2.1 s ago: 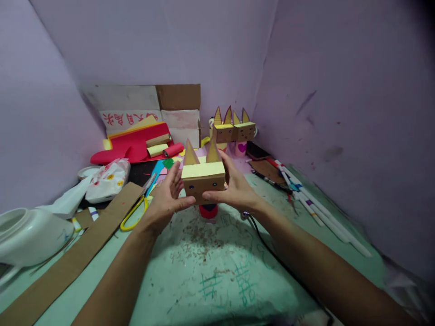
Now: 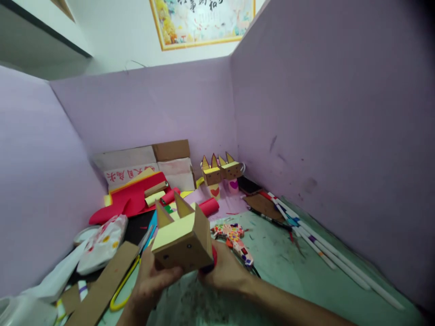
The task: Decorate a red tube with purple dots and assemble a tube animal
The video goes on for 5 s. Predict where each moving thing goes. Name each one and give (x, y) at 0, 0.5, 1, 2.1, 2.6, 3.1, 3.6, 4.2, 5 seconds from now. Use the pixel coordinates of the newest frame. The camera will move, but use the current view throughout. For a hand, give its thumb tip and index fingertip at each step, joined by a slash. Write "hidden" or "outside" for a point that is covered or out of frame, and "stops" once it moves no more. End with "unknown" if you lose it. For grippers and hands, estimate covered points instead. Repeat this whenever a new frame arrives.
cardboard-headed animal with red tube body: (186, 241) (190, 240) (200, 217) (218, 226) (213, 230) (204, 238) (212, 229) (209, 231) (203, 255)
left hand: (182, 264)/(182, 226) (184, 267)/(188, 231) (197, 265)/(201, 232) (212, 267)/(207, 242) (184, 242)/(184, 235) (166, 241)/(185, 249) (207, 264)/(191, 230) (201, 260)/(188, 228) (186, 301)/(186, 223)
right hand: (202, 275)/(193, 258) (204, 278)/(197, 262) (195, 269)/(195, 253) (239, 215)/(225, 192) (229, 208)/(225, 199) (218, 222)/(217, 214) (219, 215)/(219, 207) (220, 214)/(218, 207) (197, 247)/(190, 285)

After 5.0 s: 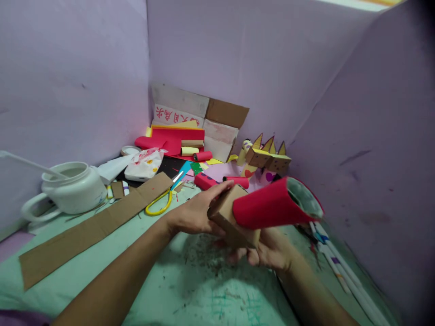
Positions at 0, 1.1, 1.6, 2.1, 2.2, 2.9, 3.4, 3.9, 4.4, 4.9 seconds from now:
cardboard-headed animal with red tube body: (250, 214) (220, 179) (223, 183) (225, 188) (224, 188) (241, 200) (229, 185) (219, 180) (220, 181) (225, 183)
colorful patterned hot glue gun: hidden (257, 216) (261, 214) (265, 217) (265, 217) (265, 217) (265, 217) (266, 210) (292, 188) (278, 202)
left hand: (231, 237)/(240, 182) (224, 197)/(204, 166) unknown
right hand: (241, 206)/(225, 229) (248, 223)/(267, 235) (250, 224)/(265, 235) (261, 203)/(266, 210) (265, 196)/(264, 200) (244, 218)/(245, 188) (262, 199)/(264, 214) (257, 215)/(271, 230) (271, 202)/(271, 200) (267, 217)/(251, 219)

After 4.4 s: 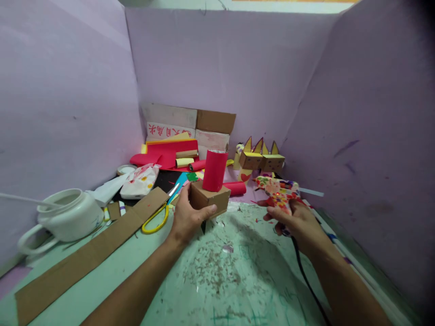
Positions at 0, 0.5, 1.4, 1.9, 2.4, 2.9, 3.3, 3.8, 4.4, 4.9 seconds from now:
cardboard-headed animal with red tube body: (211, 190) (217, 192) (218, 195) (218, 196) (217, 195) (220, 195) (220, 196) (223, 197) stops
colorful patterned hot glue gun: (279, 191) (261, 209) (251, 213) (247, 211) (291, 197) (278, 205) (261, 220) (260, 219) (255, 220) (248, 218)
left hand: (215, 207)/(199, 182) (223, 213)/(201, 182) (222, 214)/(201, 184) (221, 215)/(200, 185) (222, 209)/(200, 188) (222, 213)/(202, 186) (224, 214)/(201, 186) (223, 218)/(204, 188) stops
right hand: (264, 206)/(266, 204) (257, 224)/(246, 227) (250, 229)/(256, 243) (247, 227)/(261, 241) (281, 207)/(270, 205) (262, 219)/(255, 219) (251, 233)/(249, 242) (253, 234)/(245, 230) (257, 233)/(259, 241) (255, 231)/(244, 215)

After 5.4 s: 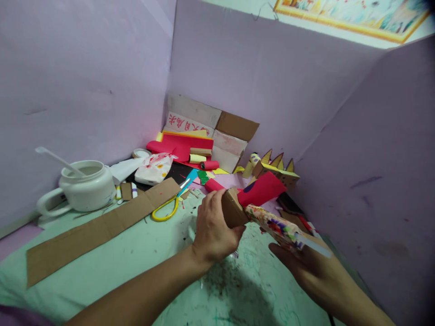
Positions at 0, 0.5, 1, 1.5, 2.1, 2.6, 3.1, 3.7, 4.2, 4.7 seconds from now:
cardboard-headed animal with red tube body: (242, 202) (240, 200) (243, 204) (241, 204) (251, 212) (243, 208) (230, 208) (226, 211) (227, 215) (226, 216)
colorful patterned hot glue gun: (277, 227) (288, 228) (300, 228) (334, 208) (308, 215) (312, 222) (324, 217) (304, 231) (288, 228) (282, 227)
left hand: (239, 224)/(225, 189) (241, 220)/(222, 186) (243, 220)/(224, 187) (228, 208)/(231, 194) (240, 209)/(235, 201) (250, 230)/(239, 197) (210, 216)/(222, 206) (202, 213)/(225, 203) stops
right hand: (270, 240)/(258, 218) (276, 242)/(265, 237) (286, 243)/(283, 244) (309, 219)/(289, 214) (269, 222)/(268, 218) (268, 225)/(263, 218) (288, 228)/(270, 218) (284, 245)/(263, 240) (280, 244)/(260, 214) (279, 243)/(254, 213)

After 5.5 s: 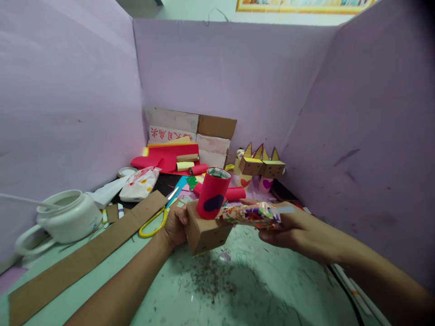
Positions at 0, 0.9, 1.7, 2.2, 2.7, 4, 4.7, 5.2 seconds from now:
cardboard-headed animal with red tube body: (209, 217) (210, 220) (205, 216) (207, 217) (218, 221) (223, 202) (223, 210) (228, 212)
colorful patterned hot glue gun: (252, 216) (251, 216) (261, 227) (267, 233) stops
left hand: (183, 223)/(205, 208) (182, 224)/(208, 210) (182, 222)/(199, 211) (184, 223)/(198, 212) (198, 223)/(209, 211) (219, 246)/(222, 229) (225, 241)/(225, 223) unknown
right hand: (260, 235)/(268, 241) (257, 234)/(248, 230) unknown

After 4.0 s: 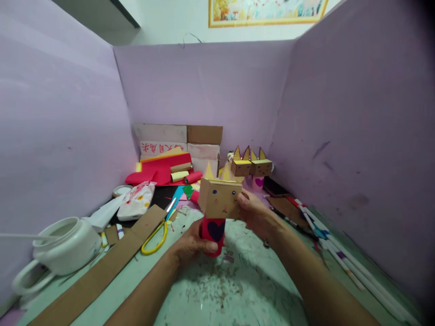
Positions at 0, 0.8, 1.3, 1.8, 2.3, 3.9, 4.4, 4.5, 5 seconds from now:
cardboard-headed animal with red tube body: (219, 207) (221, 215) (224, 216) (218, 207) (214, 205) (223, 213) (232, 207) (231, 207) (217, 214)
left hand: (219, 250)/(222, 233) (227, 245)/(225, 227) unknown
right hand: (236, 197)/(222, 186) (221, 227)/(225, 194) (226, 227)/(224, 193) unknown

